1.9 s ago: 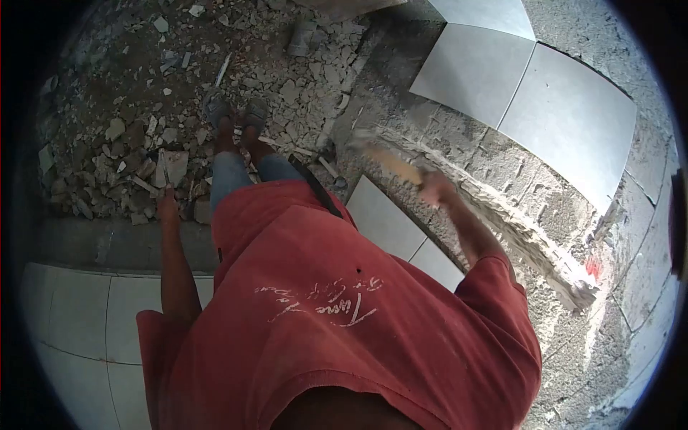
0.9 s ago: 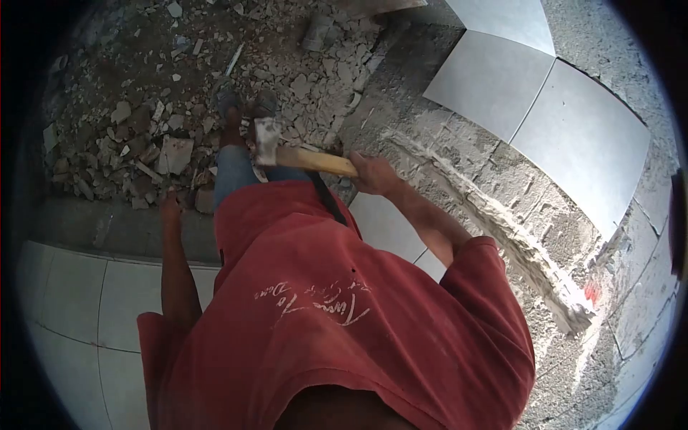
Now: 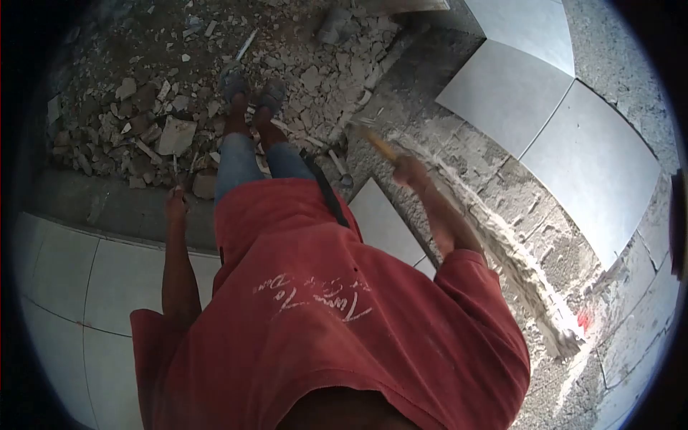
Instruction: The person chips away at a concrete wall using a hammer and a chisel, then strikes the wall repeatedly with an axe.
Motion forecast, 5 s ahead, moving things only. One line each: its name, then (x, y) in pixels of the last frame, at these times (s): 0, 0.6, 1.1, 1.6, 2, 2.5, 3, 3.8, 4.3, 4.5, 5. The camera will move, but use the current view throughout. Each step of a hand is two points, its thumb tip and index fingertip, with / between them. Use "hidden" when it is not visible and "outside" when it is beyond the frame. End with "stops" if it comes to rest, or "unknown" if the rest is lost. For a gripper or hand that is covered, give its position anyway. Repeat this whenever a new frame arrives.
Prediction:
axe with wooden handle: (378, 143) (372, 140) (387, 145) (398, 163) (424, 169) (409, 156) (371, 138) (373, 133) (388, 142) (303, 124) (317, 120)
right hand: (397, 174)/(398, 168) (397, 171)/(397, 157) (406, 177)/(407, 171) (416, 188)/(414, 174) (429, 192)/(424, 180) (411, 173)/(408, 161) (400, 168)/(398, 156) (392, 162)/(393, 153) (394, 165)/(398, 161) (352, 152)/(352, 137) (360, 150)/(358, 137)

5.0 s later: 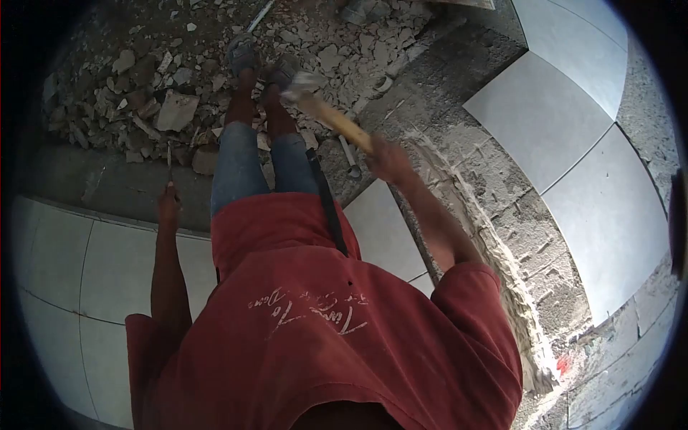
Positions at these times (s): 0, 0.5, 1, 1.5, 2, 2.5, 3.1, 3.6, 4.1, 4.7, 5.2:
axe with wooden handle: (333, 118) (360, 114) (387, 134) (408, 147) (420, 158) (432, 160) (423, 160) (423, 171) (432, 183) (438, 187) (293, 74)
thin metal chisel: (170, 163) (170, 163) (171, 167) (171, 158) (170, 155) (171, 156) (169, 156) (170, 155) (169, 150) (169, 151) (156, 140)
left hand: (171, 183)/(177, 192) (171, 184)/(176, 192) (173, 185)/(178, 195) (172, 179)/(177, 187) (170, 174)/(175, 185) (171, 177)/(176, 187) (169, 176)/(173, 186) (170, 174)/(175, 184) (168, 168)/(174, 173) (170, 170)/(173, 180) (159, 156)/(163, 168)
right hand: (377, 159)/(377, 144) (386, 158)/(391, 144) (402, 167)/(403, 159) (420, 173)/(421, 171) (433, 186)/(434, 183) (438, 183)/(439, 183) (433, 193)/(436, 189) (440, 202)/(439, 197) (437, 210)/(438, 201) (448, 220)/(448, 212) (337, 131)/(337, 111)

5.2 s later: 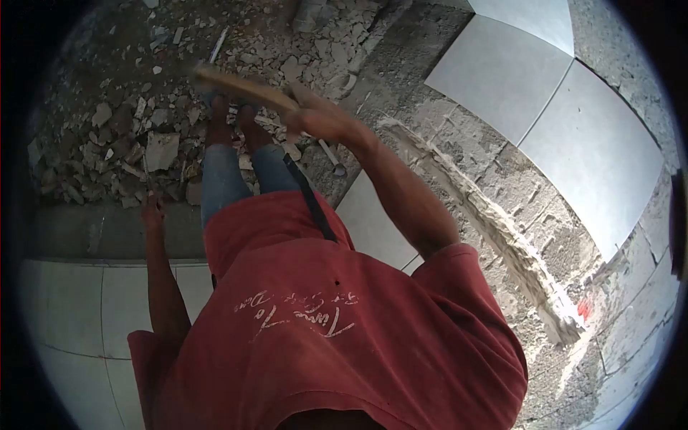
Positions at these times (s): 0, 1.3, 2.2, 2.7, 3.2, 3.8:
axe with wooden handle: (249, 91) (440, 182) (370, 205) (395, 204) (393, 176) (397, 179)
thin metal chisel: (147, 177) (113, 143) (132, 127) (137, 130) (133, 129) (135, 155)
left hand: (153, 192)/(159, 201) (128, 147)/(126, 145) (147, 138)/(151, 137) (156, 147)/(148, 145) (150, 145)/(152, 143) (155, 168)/(157, 166)
right hand: (298, 130)/(295, 113) (443, 206)/(441, 190) (423, 219)/(419, 199) (438, 229)/(438, 215) (433, 207)/(437, 190) (431, 207)/(434, 187)

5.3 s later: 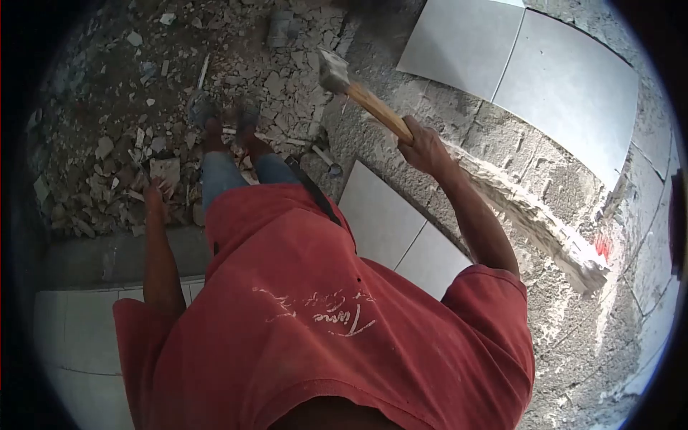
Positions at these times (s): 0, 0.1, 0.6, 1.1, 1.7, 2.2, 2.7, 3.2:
axe with wooden handle: (371, 104) (385, 126) (372, 156) (382, 166) (341, 172) (276, 178) (263, 139) (342, 137)
thin metal chisel: (141, 170) (139, 171) (147, 176) (147, 172) (143, 172) (145, 173) (149, 186) (150, 182)
left hand: (156, 178)/(162, 178) (155, 181)/(162, 180) (166, 186)/(170, 185) (165, 180)/(164, 178) (165, 185)/(164, 184) (164, 184)/(167, 184) (162, 192)/(169, 192) (165, 193)/(170, 192)
right hand: (408, 148)/(407, 132) (418, 159)/(416, 144) (417, 181)/(418, 172) (423, 191)/(418, 172) (386, 189)/(380, 175) (342, 179)/(335, 161) (328, 161)/(326, 146) (378, 172)/(377, 160)

